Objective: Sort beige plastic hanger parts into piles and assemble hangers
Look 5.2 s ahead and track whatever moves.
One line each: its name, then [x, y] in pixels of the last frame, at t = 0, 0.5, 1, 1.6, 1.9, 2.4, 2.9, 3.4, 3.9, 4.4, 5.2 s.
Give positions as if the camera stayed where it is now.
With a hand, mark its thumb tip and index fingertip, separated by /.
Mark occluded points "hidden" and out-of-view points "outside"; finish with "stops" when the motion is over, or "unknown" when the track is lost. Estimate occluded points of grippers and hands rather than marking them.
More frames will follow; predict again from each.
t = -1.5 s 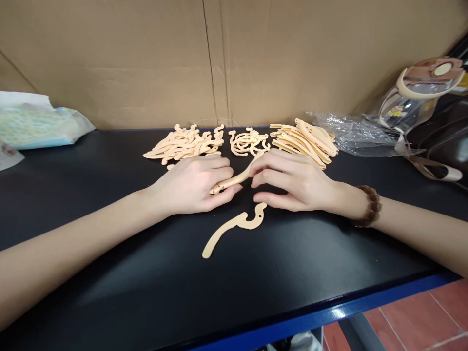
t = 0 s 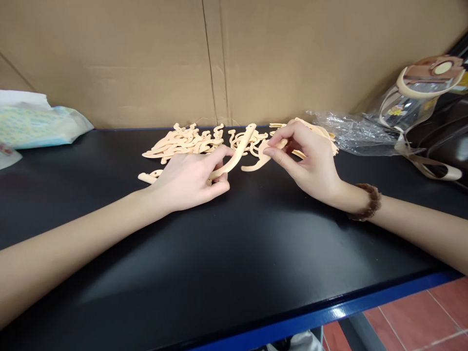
beige folding plastic hanger: [219, 173] [220, 173] [224, 181] [223, 179] [221, 178] [218, 178] [218, 177] [218, 178] [217, 179] [218, 175] [225, 172]
small curved beige hanger clip arm: [263, 155] [261, 159] [271, 167] [272, 168] [267, 148] [273, 149] [278, 147] [273, 145] [270, 155] [277, 152] [267, 147]
left hand: [219, 177]/[231, 161] [221, 178]/[231, 165] [226, 185]/[228, 183] [231, 180]/[234, 175] [230, 179]/[222, 181] [231, 178]/[223, 180] [231, 179]/[223, 181] [231, 178]/[222, 181] [231, 180]/[223, 185] [229, 175]/[220, 180] [224, 176]/[225, 175]
right hand: [269, 150]/[269, 150] [261, 165]/[253, 160] [257, 178]/[263, 174] [254, 174]/[258, 165] [269, 156]/[260, 155] [267, 154]/[258, 149] [265, 146]/[273, 146] [277, 139]/[281, 158] [270, 145]/[273, 158] [262, 154]/[263, 150] [263, 149]/[271, 162]

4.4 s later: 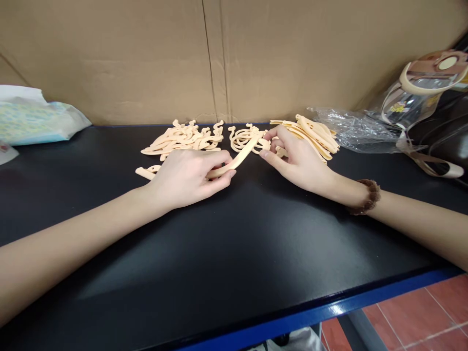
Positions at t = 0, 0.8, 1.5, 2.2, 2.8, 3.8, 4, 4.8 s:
beige folding plastic hanger: [217, 173] [225, 170] [224, 170] [223, 170] [226, 168] [224, 169] [225, 170] [172, 181]
small curved beige hanger clip arm: [278, 149] [267, 144] [267, 143] [267, 143] [267, 147] [257, 166] [258, 166] [261, 161]
left hand: [229, 173]/[220, 178] [223, 173]/[224, 172] [221, 178]/[223, 174] [227, 173]/[226, 169] [226, 173]/[225, 172] [234, 172]/[228, 170] [238, 173]/[231, 171] [239, 171]/[239, 162]
right hand: [262, 151]/[263, 147] [263, 146]/[272, 159] [265, 144]/[271, 159] [265, 144]/[273, 163] [262, 155]/[264, 158] [253, 169]/[259, 173] [253, 171]/[260, 176] [254, 166]/[271, 174]

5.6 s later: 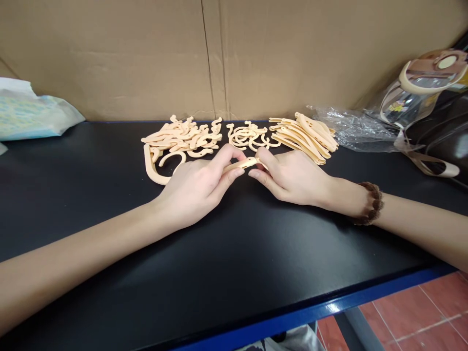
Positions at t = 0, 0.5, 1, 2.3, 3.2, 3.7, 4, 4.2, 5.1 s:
small curved beige hanger clip arm: [260, 162] [258, 157] [259, 169] [259, 166] [254, 161] [254, 163] [254, 167] [256, 171] [257, 175]
left hand: [243, 169]/[240, 164] [240, 167]/[248, 157] [248, 172]/[241, 171] [244, 167]/[239, 166] [242, 167]/[244, 160] [240, 168]/[248, 159] [240, 170]/[247, 165] [239, 173]/[248, 169] [243, 175]/[245, 177]
right hand: [249, 173]/[257, 167] [257, 162]/[261, 170] [252, 177]/[253, 170] [254, 158]/[273, 177] [255, 167]/[259, 181] [254, 171]/[250, 179] [252, 176]/[250, 179] [251, 184]/[252, 182] [251, 187]/[260, 181]

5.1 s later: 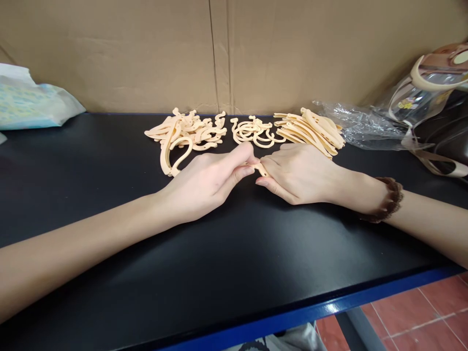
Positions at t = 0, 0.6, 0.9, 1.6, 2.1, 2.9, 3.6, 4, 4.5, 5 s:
beige folding plastic hanger: [173, 172] [172, 170] [173, 169] [177, 169] [177, 170] [172, 170] [170, 169] [172, 172] [225, 177] [228, 183]
small curved beige hanger clip arm: [262, 170] [259, 160] [260, 160] [262, 170] [260, 176] [259, 163] [261, 158] [264, 120] [251, 136] [255, 155]
left hand: [248, 169]/[250, 172] [247, 161]/[251, 159] [246, 162]/[251, 158] [251, 169]/[250, 168] [254, 176]/[249, 176] [254, 167]/[243, 170] [251, 160]/[241, 164] [250, 162]/[247, 162] [256, 176]/[251, 169] [252, 182]/[259, 150]
right hand: [256, 181]/[265, 176] [258, 166]/[260, 174] [258, 168]/[255, 174] [257, 183]/[265, 184] [255, 185]/[271, 182] [253, 173]/[260, 166] [256, 164]/[250, 155] [265, 146]/[259, 143] [258, 170]/[258, 162] [269, 166]/[265, 169]

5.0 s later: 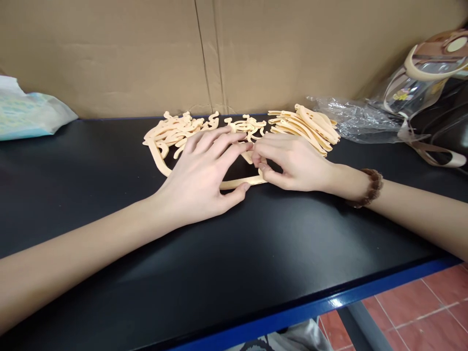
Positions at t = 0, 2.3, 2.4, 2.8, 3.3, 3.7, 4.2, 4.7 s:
beige folding plastic hanger: [222, 184] [229, 117] [230, 117] [214, 121] [224, 125] [221, 127] [228, 141] [233, 166]
small curved beige hanger clip arm: [248, 155] hidden hidden hidden hidden hidden hidden [258, 159]
right hand: [263, 165]/[259, 168] [264, 133]/[275, 146] [264, 134]/[276, 147] [258, 140]/[279, 148] [261, 141]/[280, 147] [257, 147]/[275, 150] [254, 162]/[269, 159] [256, 162]/[247, 148]

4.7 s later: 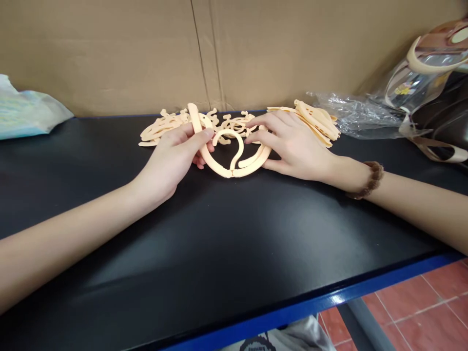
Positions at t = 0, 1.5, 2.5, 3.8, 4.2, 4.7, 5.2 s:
beige folding plastic hanger: [231, 164] [226, 157] [230, 143] hidden [128, 170] [200, 199] [216, 196]
small curved beige hanger clip arm: [256, 156] [238, 148] [241, 137] hidden hidden [207, 177] [219, 175]
left hand: [215, 130]/[216, 145] [232, 137]/[222, 136] [239, 153]/[225, 127] unknown
right hand: [255, 159]/[245, 145] [259, 153]/[248, 153] [245, 172]/[236, 135] [251, 164]/[249, 164] [250, 165]/[248, 165] [244, 206]/[232, 187] [244, 186]/[248, 183]

